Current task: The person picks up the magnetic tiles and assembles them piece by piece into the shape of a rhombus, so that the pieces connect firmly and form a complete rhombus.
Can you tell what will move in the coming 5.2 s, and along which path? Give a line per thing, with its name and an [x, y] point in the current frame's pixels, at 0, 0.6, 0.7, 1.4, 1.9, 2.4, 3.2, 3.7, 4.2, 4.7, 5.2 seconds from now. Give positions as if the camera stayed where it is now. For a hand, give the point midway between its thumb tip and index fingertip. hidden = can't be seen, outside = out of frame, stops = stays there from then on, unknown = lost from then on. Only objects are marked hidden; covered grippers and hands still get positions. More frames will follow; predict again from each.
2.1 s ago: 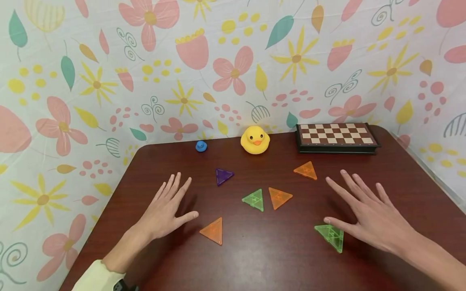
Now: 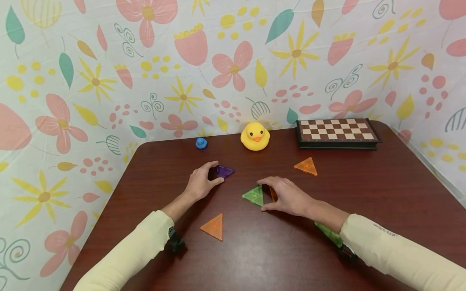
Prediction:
purple triangular magnetic tile: [224, 171] [225, 173] [225, 173] [225, 172] [224, 173] [225, 174] [238, 176] [246, 179] [248, 182] stops
left hand: [228, 170] [229, 171] [229, 171] [229, 171] [227, 172] [228, 172] [241, 174] [249, 180] unknown

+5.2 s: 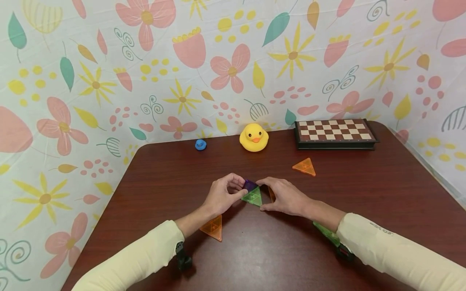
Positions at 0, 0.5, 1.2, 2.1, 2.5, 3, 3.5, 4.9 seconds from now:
orange triangular magnetic tile: [214, 228] [214, 228] [214, 228] [214, 228] [214, 226] [214, 226] [215, 225] [224, 213]
left hand: [254, 188] [250, 190] [237, 208] [227, 225] [227, 225] [227, 224] [227, 221] [230, 208]

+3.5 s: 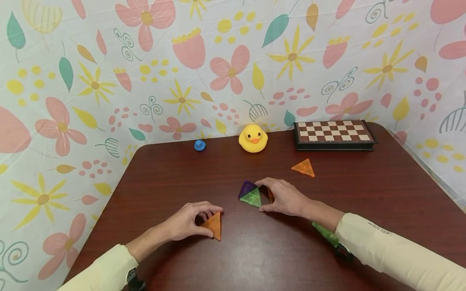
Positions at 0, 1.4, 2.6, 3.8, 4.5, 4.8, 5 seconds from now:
orange triangular magnetic tile: [214, 226] [224, 214] [250, 199] stops
left hand: [226, 222] [229, 209] [255, 195] [256, 191] stops

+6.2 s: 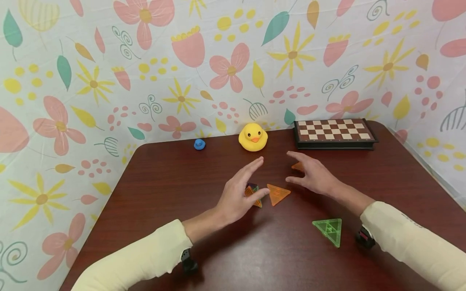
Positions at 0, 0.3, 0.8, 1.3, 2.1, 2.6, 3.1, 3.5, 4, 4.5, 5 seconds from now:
orange triangular magnetic tile: [299, 167] [299, 167] [299, 167] [304, 166] [304, 166] [305, 167] [305, 169] [306, 168] [306, 166] [300, 169] [290, 175]
left hand: [274, 176] [285, 187] [292, 201] [293, 206] stops
right hand: [295, 166] [302, 163] [308, 162] [311, 163] [310, 164] [311, 166] [312, 168] [312, 167] [314, 164] [310, 166] [299, 174]

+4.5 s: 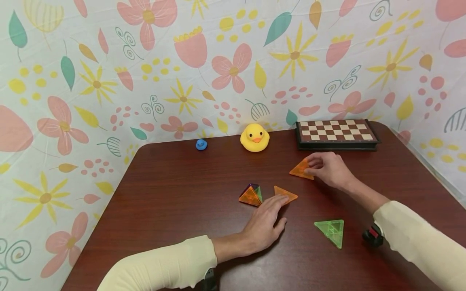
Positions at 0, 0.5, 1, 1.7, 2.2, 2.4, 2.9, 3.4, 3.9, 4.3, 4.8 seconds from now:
orange triangular magnetic tile: [302, 170] [291, 176] [287, 182] stops
right hand: [312, 166] [301, 175] [297, 181] [294, 185] [294, 184] [296, 184] [306, 196] [323, 222] [333, 231] [334, 234] [336, 231]

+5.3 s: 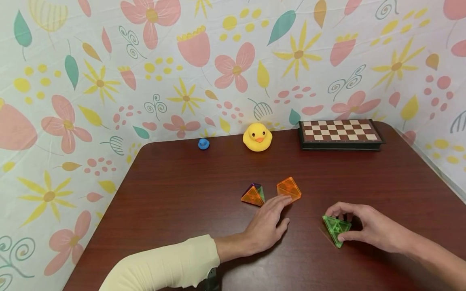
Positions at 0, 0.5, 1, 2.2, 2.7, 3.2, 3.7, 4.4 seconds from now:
green triangular magnetic tile: [336, 229] [331, 226] [322, 224] [292, 201] [291, 200] stops
left hand: [299, 209] [298, 209] [298, 208] [298, 208] [297, 207] [297, 206] [295, 208] [282, 213]
right hand: [338, 227] [338, 222] [333, 220] [305, 199] [303, 195] stops

